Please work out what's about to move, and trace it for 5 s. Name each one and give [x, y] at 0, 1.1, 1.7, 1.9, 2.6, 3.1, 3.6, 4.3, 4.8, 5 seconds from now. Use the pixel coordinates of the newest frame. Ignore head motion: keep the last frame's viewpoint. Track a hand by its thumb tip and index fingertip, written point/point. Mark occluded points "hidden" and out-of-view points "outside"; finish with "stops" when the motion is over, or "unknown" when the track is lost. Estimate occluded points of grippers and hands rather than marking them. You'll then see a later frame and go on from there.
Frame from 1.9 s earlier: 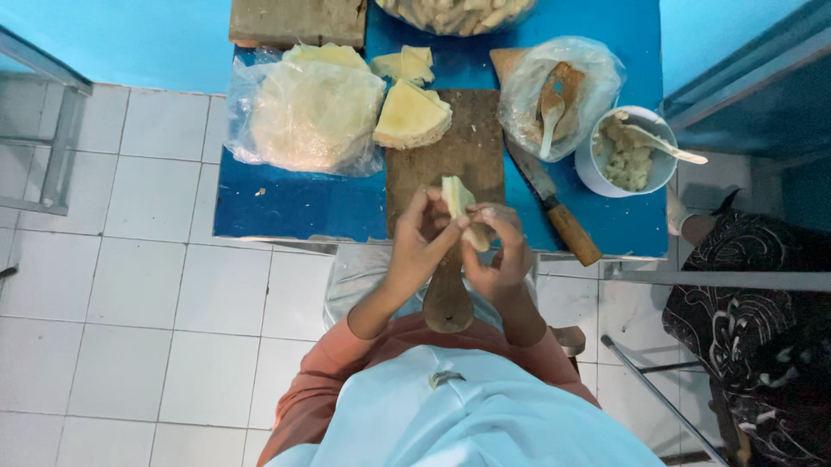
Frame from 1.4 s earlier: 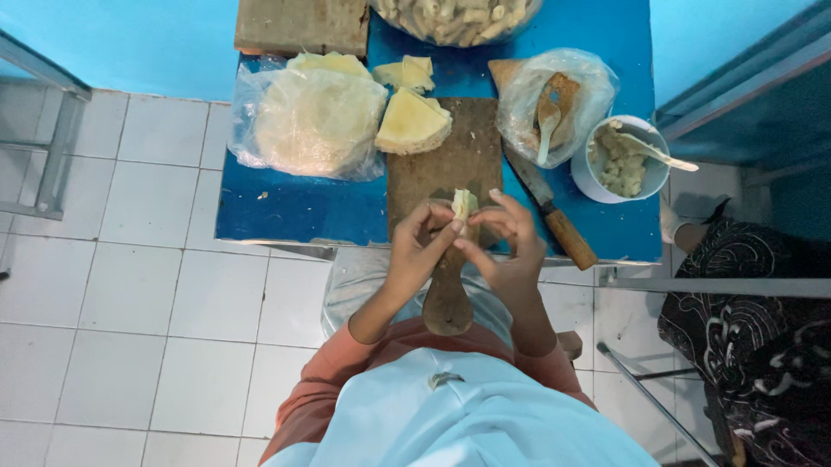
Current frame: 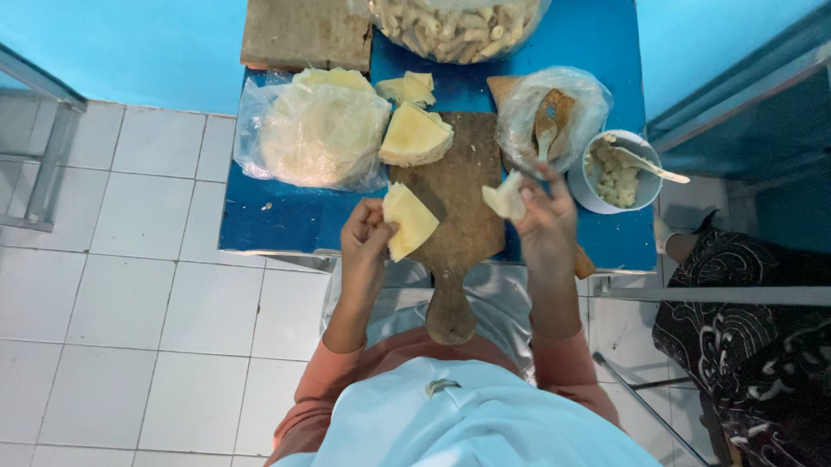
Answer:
small stack of yellow wrapper wedges: [408, 219] [424, 219] [436, 218] [442, 219] [403, 217] [404, 215] [437, 225] [445, 224] [411, 231] [396, 225]
thin triangular pastry wrapper: [505, 196] [464, 171] stops
thin triangular pastry wrapper: hidden hidden hidden hidden [512, 160] [457, 192] stops
thin triangular pastry wrapper: hidden hidden hidden hidden hidden hidden hidden hidden [496, 217] [513, 184]
left hand: [393, 223]/[393, 210] [408, 224]/[405, 214] [435, 236]/[431, 229] [439, 238]/[435, 232] [381, 213]/[384, 212] [385, 216]/[384, 215] [438, 243]/[435, 236] [444, 242]/[439, 233] [393, 224]/[396, 223] [378, 220]/[380, 217]
right hand: [526, 194]/[538, 164] [511, 188]/[495, 158] [449, 241]/[464, 202] [448, 245]/[468, 201] [518, 172]/[527, 152] [465, 213]/[464, 194] [450, 247]/[469, 210] [459, 240]/[475, 204] [523, 217]/[535, 192] [515, 205]/[518, 192]

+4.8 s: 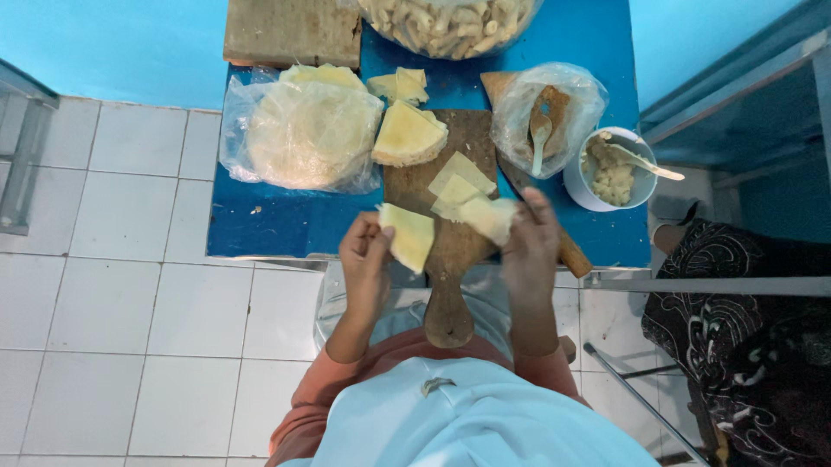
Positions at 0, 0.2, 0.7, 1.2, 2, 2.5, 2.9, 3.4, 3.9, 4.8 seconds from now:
small stack of yellow wrapper wedges: [406, 235] [392, 229] [395, 227] [433, 235] [387, 228] [413, 235] [442, 244] [422, 242] [376, 233] [399, 114]
thin triangular pastry wrapper: [491, 218] [509, 186] [452, 217] [460, 213] stops
thin triangular pastry wrapper: hidden hidden hidden hidden hidden hidden hidden [476, 234] [450, 244] [462, 255]
left hand: [388, 228]/[391, 226] [373, 225]/[374, 222] [378, 223]/[380, 219] [427, 240]/[426, 234] [360, 223]/[367, 218] [396, 236]/[397, 235] [439, 258]/[439, 253] [393, 240]/[399, 235] [349, 233]/[355, 229] [398, 112]/[394, 107]
right hand: [517, 217]/[528, 192] [510, 206]/[513, 194] [452, 240]/[452, 227] [438, 261]/[460, 225] [471, 241]/[471, 231] [447, 268]/[464, 241] [450, 268]/[474, 236] [505, 234]/[513, 211] [460, 264]/[449, 253] [642, 186]/[666, 170]

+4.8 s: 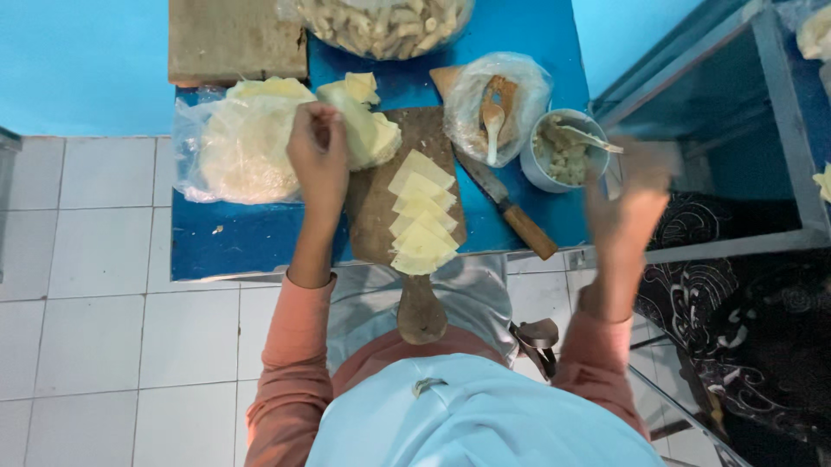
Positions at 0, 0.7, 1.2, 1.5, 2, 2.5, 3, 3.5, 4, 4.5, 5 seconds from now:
white plastic spoon coated in paste: [584, 137] [590, 126] [590, 148] [578, 132] [464, 193] [421, 195] [417, 202] [405, 201] [338, 190] [343, 193] [413, 206]
left hand: [338, 111]/[334, 106] [547, 167]/[544, 150] [572, 204]/[588, 201] [552, 192]/[561, 186] [428, 237]/[429, 232] [391, 244]/[390, 237] [386, 248]/[389, 245] [381, 249]/[387, 251] [330, 239]/[338, 236] [334, 238]/[342, 237] [382, 240]/[392, 242]
right hand: [593, 160]/[613, 140] [614, 131]/[642, 99] [586, 196]/[601, 199] [560, 207]/[579, 192] [514, 207]/[487, 180] [454, 237]/[421, 223] [446, 237]/[423, 221] [444, 243]/[420, 218] [450, 245]/[417, 230] [448, 243]/[420, 235] [452, 232]/[425, 216]

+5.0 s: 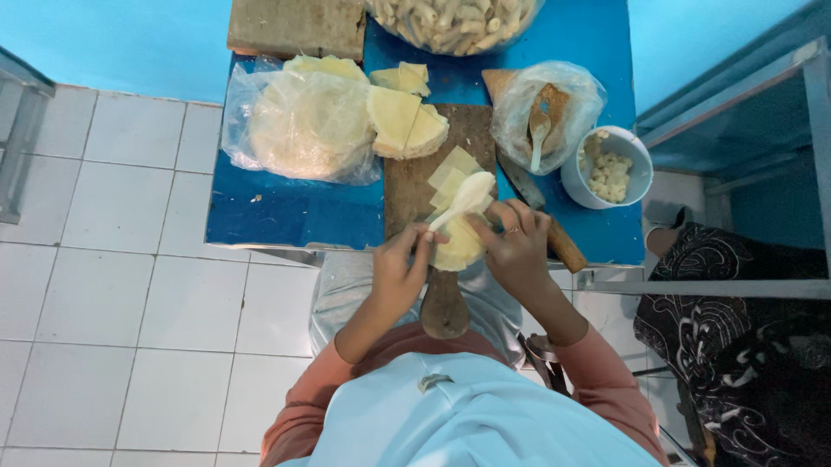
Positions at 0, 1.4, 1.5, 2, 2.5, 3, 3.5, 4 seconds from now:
white plastic spoon coated in paste: [461, 202] [443, 189] [438, 185] [429, 181] [430, 181] [435, 184] [441, 187] [410, 177]
left hand: [428, 231]/[436, 234] [419, 224]/[428, 230] [416, 223]/[425, 227] [409, 220]/[419, 224] [409, 220]/[420, 224] [411, 224]/[421, 228] [413, 226]/[423, 230] [391, 218]/[402, 220]
right hand: [493, 234]/[470, 214] [490, 226]/[463, 200] [493, 223]/[469, 199] [487, 211]/[470, 190] [486, 197]/[461, 176] [487, 213]/[466, 176] [492, 208]/[465, 175] [491, 187]/[460, 163]

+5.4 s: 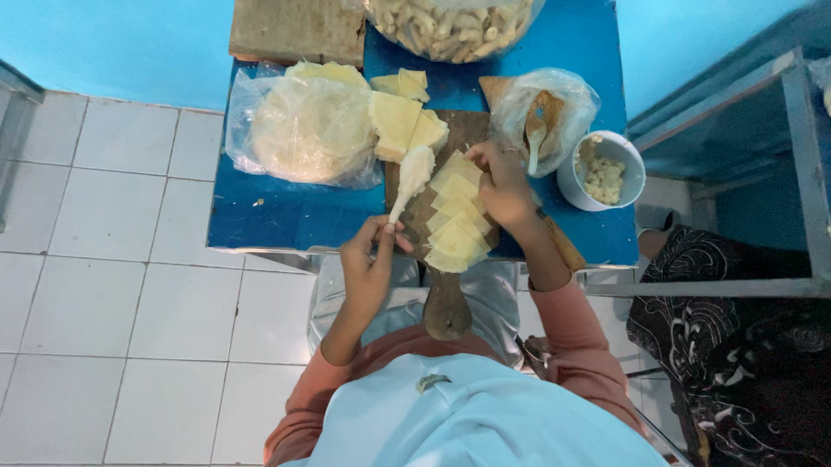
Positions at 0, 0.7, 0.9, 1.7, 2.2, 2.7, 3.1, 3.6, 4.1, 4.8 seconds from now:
white plastic spoon coated in paste: [408, 184] [578, 181] [628, 184] stops
white plastic spoon with brown filling: [535, 141] [535, 141] [535, 141] [535, 141] [554, 127] [552, 107] [556, 151] [571, 146] [556, 156] [562, 147]
left hand: [390, 224]/[401, 225] [514, 201]/[513, 198] [579, 183]/[580, 178] [404, 209]/[397, 188] [379, 221]/[371, 198] [383, 219]/[374, 198] [394, 222]/[388, 203] [442, 270]/[433, 250] [442, 264]/[440, 257] [441, 261]/[438, 255]
right hand: [490, 176]/[472, 151] [622, 226]/[643, 202] [666, 242]/[693, 217] [534, 169]/[556, 122] [583, 121]/[598, 78] [567, 118]/[564, 85] [578, 151]/[596, 124] [611, 150]/[634, 128] [603, 161]/[625, 138] [597, 142]/[613, 121]

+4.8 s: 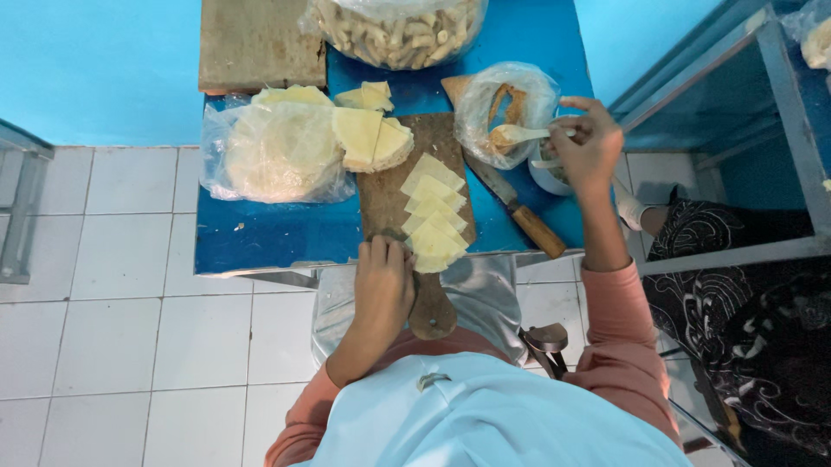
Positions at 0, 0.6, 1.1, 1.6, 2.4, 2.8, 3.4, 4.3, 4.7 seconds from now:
white plastic spoon with brown filling: [525, 134] [468, 229] [449, 248] [461, 231] [492, 124] stops
left hand: [409, 261]/[406, 255] [410, 254]/[402, 238] [410, 246]/[402, 232] [410, 249]/[405, 236] [418, 255]/[413, 228] [422, 259]/[425, 241] [419, 260]/[418, 244] [417, 260]/[422, 250] [417, 254]/[420, 243]
right hand: [555, 124]/[566, 102] [503, 221]/[508, 197] [486, 255]/[484, 253] [502, 243]/[497, 243] [445, 259]/[473, 218] [450, 251]/[477, 214] [426, 263]/[441, 235] [433, 254]/[438, 224] [434, 248]/[428, 219]

